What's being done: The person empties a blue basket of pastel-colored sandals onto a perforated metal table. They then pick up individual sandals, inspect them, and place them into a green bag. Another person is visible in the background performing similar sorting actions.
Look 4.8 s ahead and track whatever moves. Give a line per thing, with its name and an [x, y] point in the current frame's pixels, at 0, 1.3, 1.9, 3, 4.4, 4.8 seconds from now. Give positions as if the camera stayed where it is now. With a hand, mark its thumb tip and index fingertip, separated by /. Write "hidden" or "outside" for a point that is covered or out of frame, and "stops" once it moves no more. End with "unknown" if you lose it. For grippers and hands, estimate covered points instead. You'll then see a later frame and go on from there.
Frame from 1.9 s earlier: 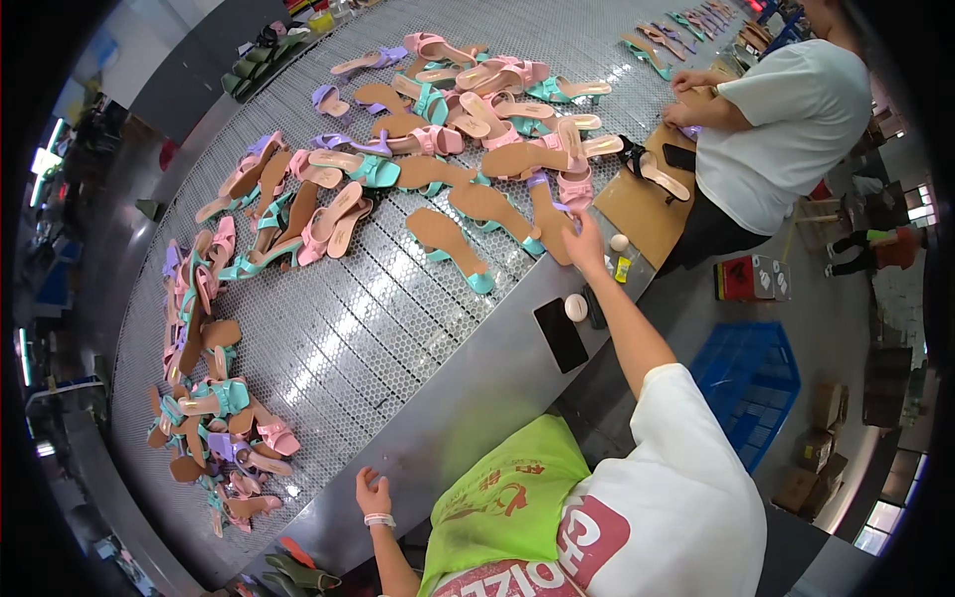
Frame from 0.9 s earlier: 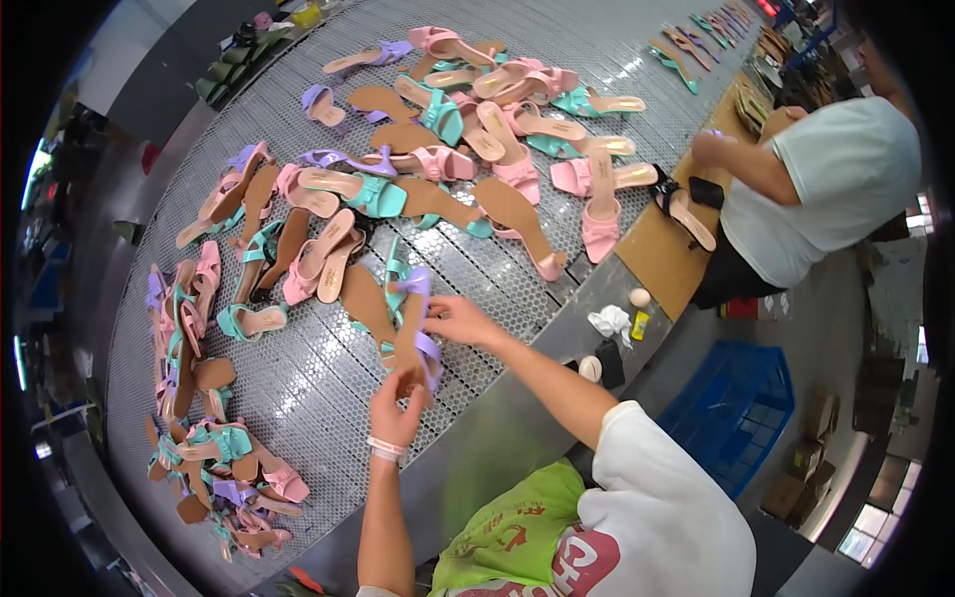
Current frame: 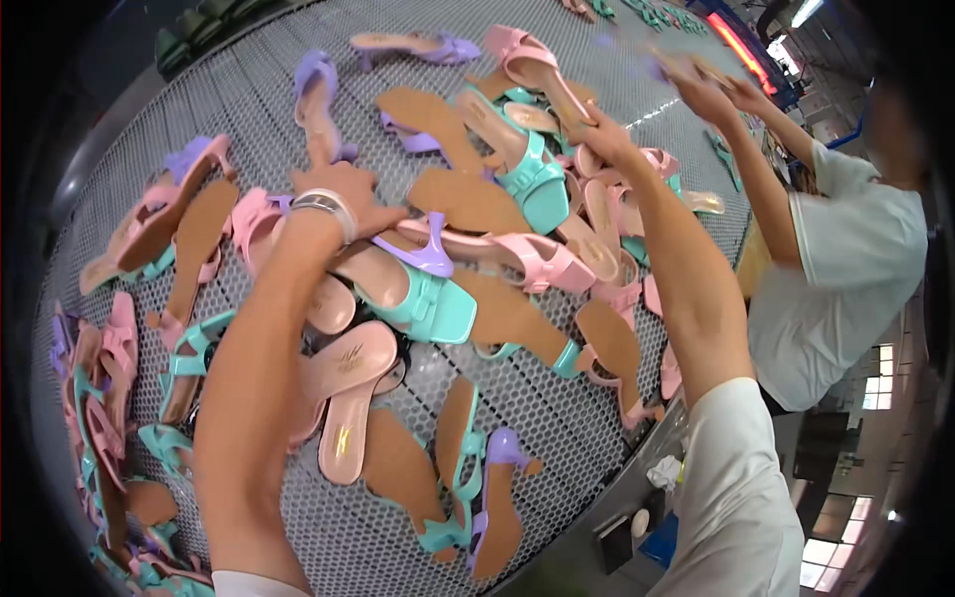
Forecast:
teal sandal with tan sole: [406, 478] [373, 577] [381, 572] stops
pink sandal with tan sole: [615, 355] [531, 424] [509, 429] stops
left hand: [402, 212]/[367, 190] [437, 581]/[407, 564] outside/[387, 587] outside outside outside
right hand: [565, 138]/[581, 105] [532, 429]/[532, 391] [514, 573]/[513, 559] outside outside outside

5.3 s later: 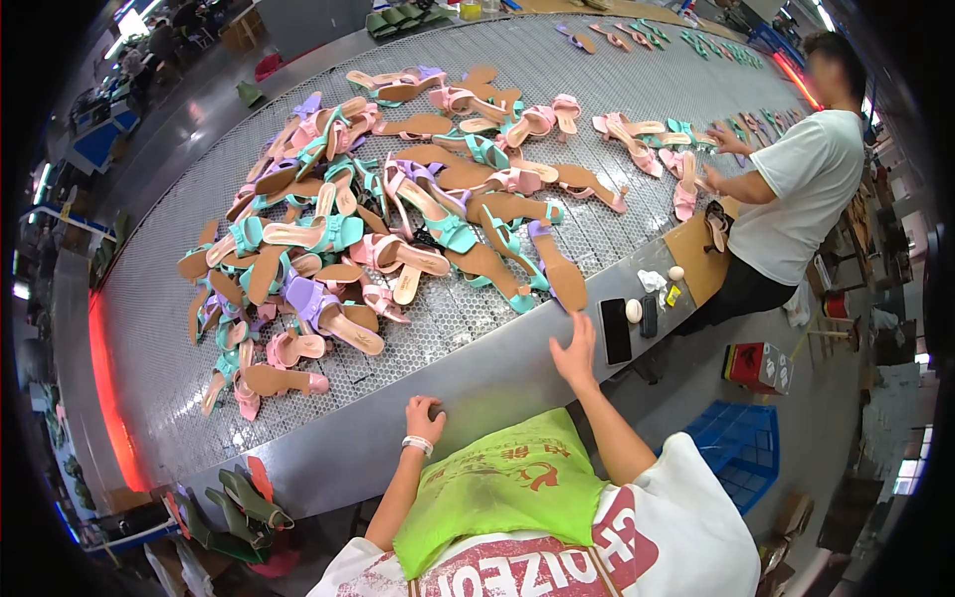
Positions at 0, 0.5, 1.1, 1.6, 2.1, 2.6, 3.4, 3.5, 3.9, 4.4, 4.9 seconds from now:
purple heeled sandal: [558, 269] [547, 264] [564, 237] [474, 191] stops
teal sandal with tan sole: [489, 273] [489, 273] [489, 273] [489, 273] [489, 273] [489, 273] [489, 273] [489, 284] [362, 311] [312, 321] [312, 321]
teal heeled sandal: [512, 249] [512, 249] [512, 249] [512, 249] [512, 249] [512, 249] [502, 255] [500, 248] [384, 291] [344, 315] [344, 315]
teal buckle sandal: [437, 218] [437, 218] [437, 218] [437, 218] [437, 218] [437, 218] [437, 218] [411, 230] [334, 223] [294, 252] [294, 252]
teal buckle sandal: [313, 234] [313, 234] [313, 234] [313, 234] [313, 234] [231, 272] [215, 292] [215, 292] [215, 292] [215, 292] hidden
purple buckle sandal: [331, 313] [331, 313] [331, 313] [331, 313] [328, 313] [218, 348] [190, 331] [190, 331] hidden hidden hidden
pink bow sandal: [403, 254] [403, 254] [403, 254] [403, 254] [383, 254] [276, 314] hidden hidden hidden hidden hidden
black strap sandal: [410, 278] [410, 278] [410, 278] [410, 278] [410, 278] [326, 324] [279, 378] stops
left hand: [441, 416]/[437, 405] [438, 419]/[433, 410] [431, 407]/[425, 397] [425, 380]/[409, 358] [400, 317]/[400, 300] [265, 380]/[270, 368] [470, 304]/[478, 256] [473, 292]/[483, 248] [343, 309]/[355, 271] [311, 233]/[317, 216] [359, 139]/[366, 122]
right hand: [550, 340]/[571, 313] [539, 299]/[562, 275] [583, 273]/[591, 250] [504, 241]/[519, 221] [383, 244]/[397, 205] [272, 302]/[276, 276] [509, 259]/[528, 215] [498, 263]/[514, 220] [366, 296]/[361, 259] [403, 154]/[403, 147] [393, 83]/[398, 76]

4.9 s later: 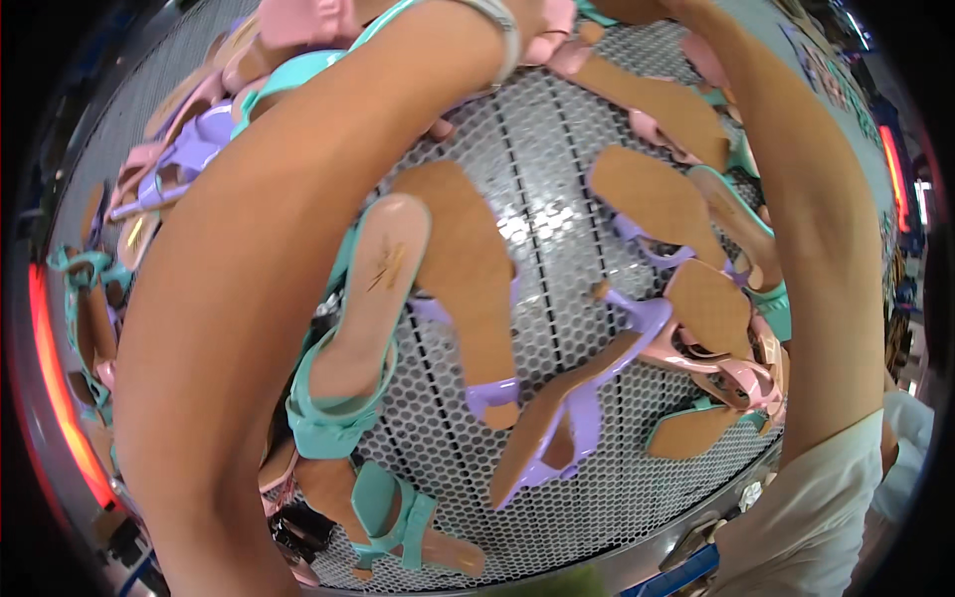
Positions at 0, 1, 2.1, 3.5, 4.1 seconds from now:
purple heeled sandal: [575, 403] [575, 403] [575, 403] [409, 467] [378, 523]
teal buckle sandal: [746, 246] [746, 246] [746, 246] [650, 296] [514, 413]
pink heeled sandal: [716, 370] [716, 370] [716, 370] [605, 409] [462, 510]
left hand: [504, 71]/[530, 31] outside [390, 582]/[384, 573] [454, 372]/[481, 323] outside
right hand: outside [626, 538]/[624, 527] outside [627, 381]/[648, 302] [567, 596]/[567, 587]

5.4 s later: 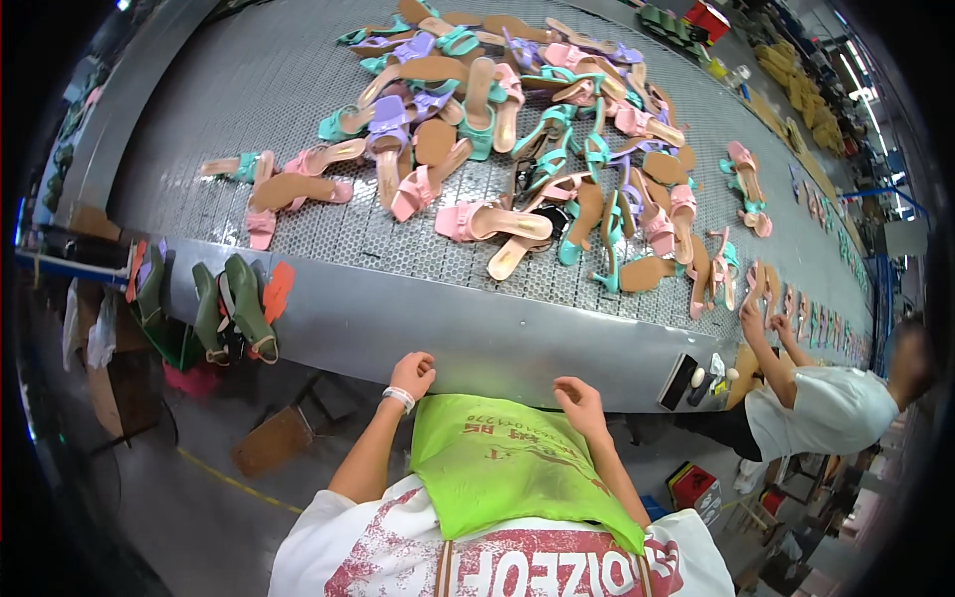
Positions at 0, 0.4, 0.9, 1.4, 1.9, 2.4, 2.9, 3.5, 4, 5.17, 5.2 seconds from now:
left hand: [432, 372]/[430, 363] [430, 370]/[427, 360] [441, 392]/[433, 368] [424, 374]/[420, 359] [402, 352]/[398, 347] [391, 348]/[387, 346] [387, 348]/[383, 345] unknown
right hand: [558, 392]/[557, 384] [557, 388]/[555, 380] [582, 348]/[579, 341] [559, 366]/[560, 357] [543, 369]/[544, 362] [534, 366]/[535, 361] [533, 367]/[533, 362] [505, 502]/[500, 494] [503, 490]/[503, 478] [504, 486]/[512, 473] [504, 485]/[511, 474]

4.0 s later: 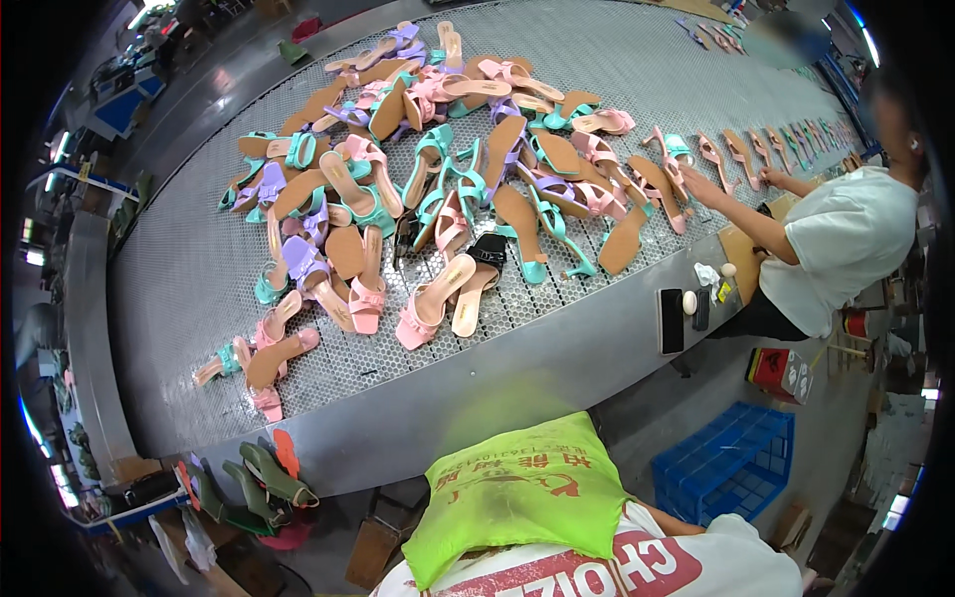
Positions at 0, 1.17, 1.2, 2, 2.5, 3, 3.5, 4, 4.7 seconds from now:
right hand: [595, 499]/[591, 487] [593, 496]/[595, 481] [593, 495]/[595, 481] [579, 479]/[583, 474] [572, 481]/[577, 475] [561, 467]/[564, 465] [554, 446]/[559, 447] [526, 441]/[532, 440] [539, 459]/[546, 453]

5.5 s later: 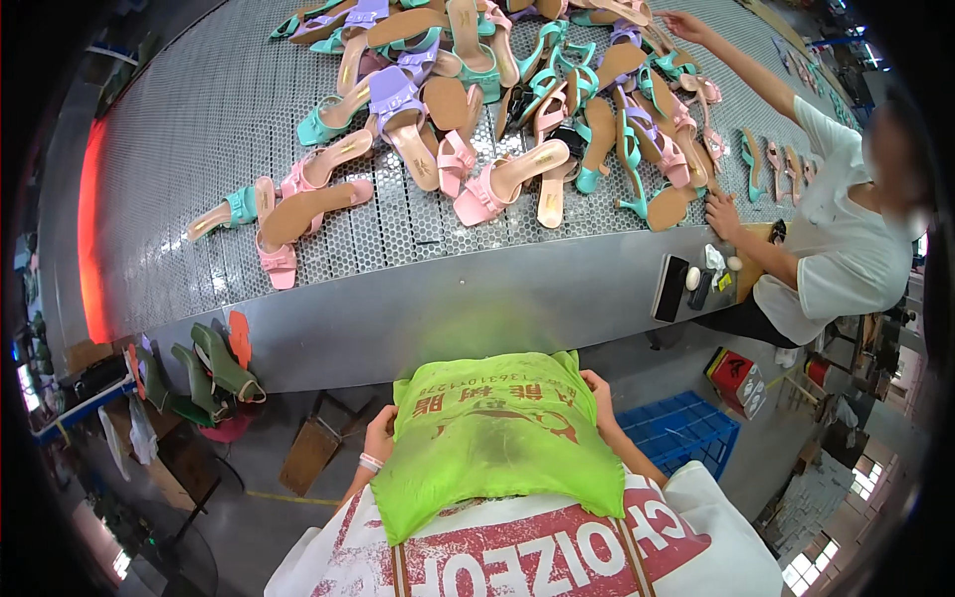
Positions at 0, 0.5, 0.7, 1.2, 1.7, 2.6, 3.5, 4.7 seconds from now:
pink sandal with tan sole: hidden hidden outside outside outside [537, 24] hidden hidden
teal heeled sandal: outside outside outside outside outside [490, 15] hidden hidden
left hand: [412, 426]/[406, 416] [383, 453]/[387, 441] [386, 452]/[387, 442] [381, 456]/[379, 454] [354, 363]/[347, 362] outside [316, 221]/[291, 184] [275, 238]/[262, 219]
right hand: [571, 386]/[570, 379] [590, 422]/[573, 420] [567, 448]/[559, 449] [552, 459]/[550, 460] [614, 320]/[614, 330] outside [417, 114]/[423, 80] [496, 141]/[502, 127]

